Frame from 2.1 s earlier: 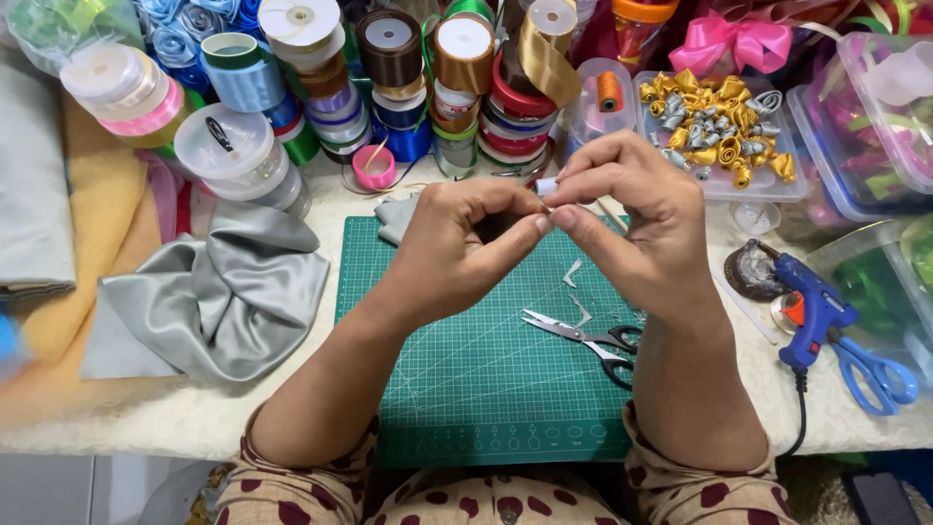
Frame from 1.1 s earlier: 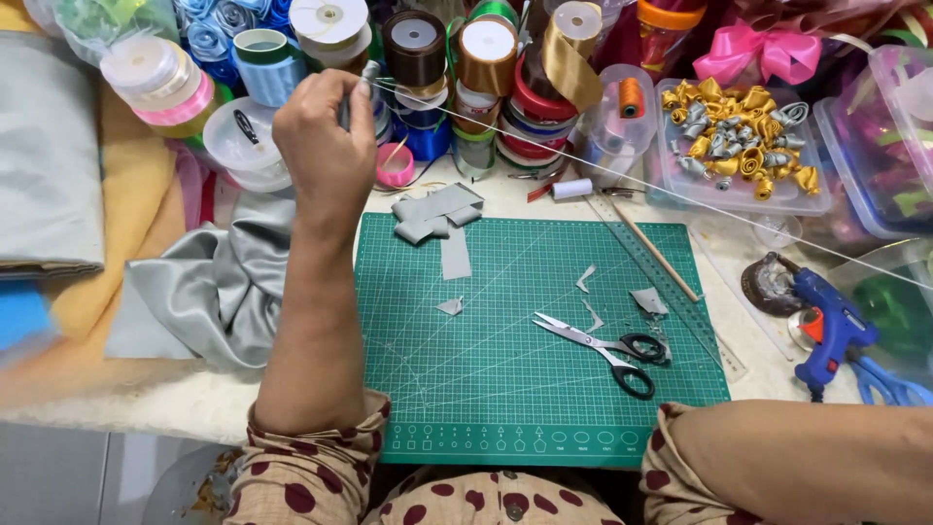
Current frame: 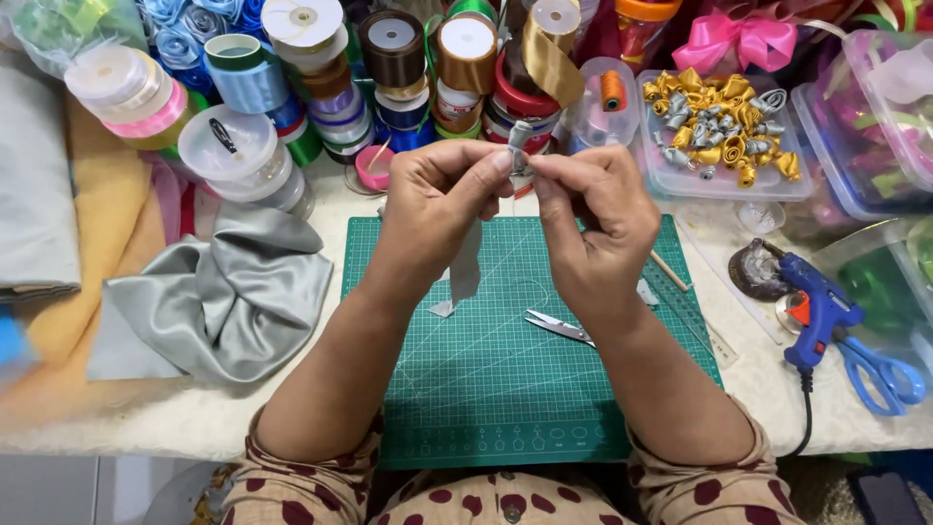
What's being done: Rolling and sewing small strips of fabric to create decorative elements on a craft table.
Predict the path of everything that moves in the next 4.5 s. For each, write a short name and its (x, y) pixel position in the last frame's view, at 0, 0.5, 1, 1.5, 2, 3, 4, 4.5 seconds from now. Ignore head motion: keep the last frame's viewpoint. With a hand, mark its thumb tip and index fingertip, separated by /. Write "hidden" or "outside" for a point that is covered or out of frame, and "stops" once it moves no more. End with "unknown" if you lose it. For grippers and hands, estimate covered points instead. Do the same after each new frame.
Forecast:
grey ribbon strip with rolled rosette: (518, 149) (526, 152) (531, 155) (531, 155) (533, 157) (550, 192) (449, 115) (282, 64)
needle with white thread: (526, 172) (530, 177) (535, 178) (535, 177) (536, 179) (534, 177) (678, 199) (631, 194)
left hand: (505, 155)/(520, 165) (516, 164)/(527, 173) (522, 168)/(530, 179) (523, 169)/(531, 181) (527, 174)/(533, 181) (537, 203)/(534, 220) (441, 122)/(437, 127) (273, 77)/(278, 82)
right hand: (539, 173)/(533, 159) (543, 174)/(540, 164) (542, 175)/(542, 170) (541, 177)/(542, 172) (541, 178)/(543, 173) (549, 208)/(566, 146) outside/(932, 338) unknown

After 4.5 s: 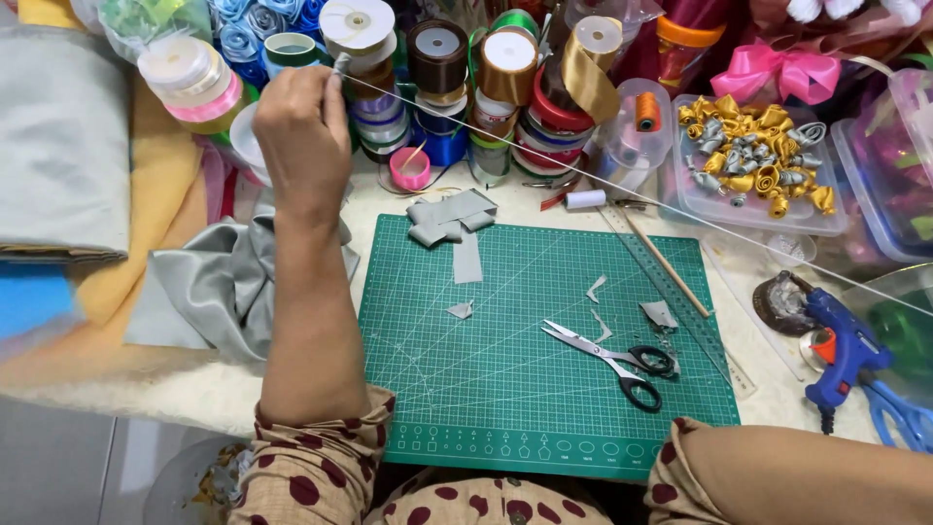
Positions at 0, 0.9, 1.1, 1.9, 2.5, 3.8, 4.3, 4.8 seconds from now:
grey ribbon strip with rolled rosette: (341, 66) (557, 162) (562, 162) (567, 166) (580, 186) (491, 122) (331, 71) (376, 85)
needle with white thread: (670, 213) (566, 190) (569, 188) (574, 185) (576, 185) hidden hidden hidden
left hand: (332, 77)/(335, 82) (545, 173)/(548, 193) (554, 178)/(556, 195) (560, 181)/(559, 200) (567, 202)/(567, 215) (482, 134)/(476, 145) (326, 80)/(330, 94) (272, 66)/(264, 117)

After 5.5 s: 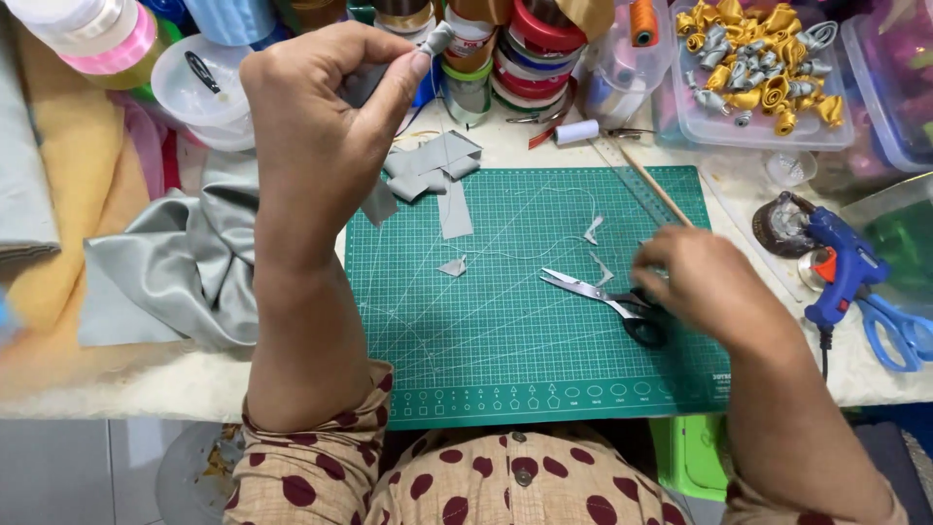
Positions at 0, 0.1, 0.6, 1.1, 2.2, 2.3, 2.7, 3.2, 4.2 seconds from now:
grey ribbon strip with rolled rosette: (433, 44) (449, 52) (485, 59) (550, 115) (596, 157) (597, 154) (479, 48) (647, 201) (636, 229)
black-handled scissors: (606, 298) (606, 298) (627, 304) (674, 301) (648, 281) (647, 280) (730, 226) (784, 202) (696, 214)
left hand: (425, 52)/(421, 66) (440, 58)/(432, 78) (475, 69)/(465, 86) (539, 119)/(530, 130) (578, 161)/(578, 173) (578, 159)/(582, 172) (479, 68)/(475, 85) (630, 204)/(635, 195) (640, 232)/(634, 219)
right hand: (628, 271)/(631, 263) (649, 325)/(657, 303) (650, 331)/(665, 308) (659, 345)/(638, 337) (630, 327)/(625, 328) (633, 325)/(632, 328) (657, 282)/(649, 282) (655, 236)/(659, 211) (621, 228)/(634, 233)

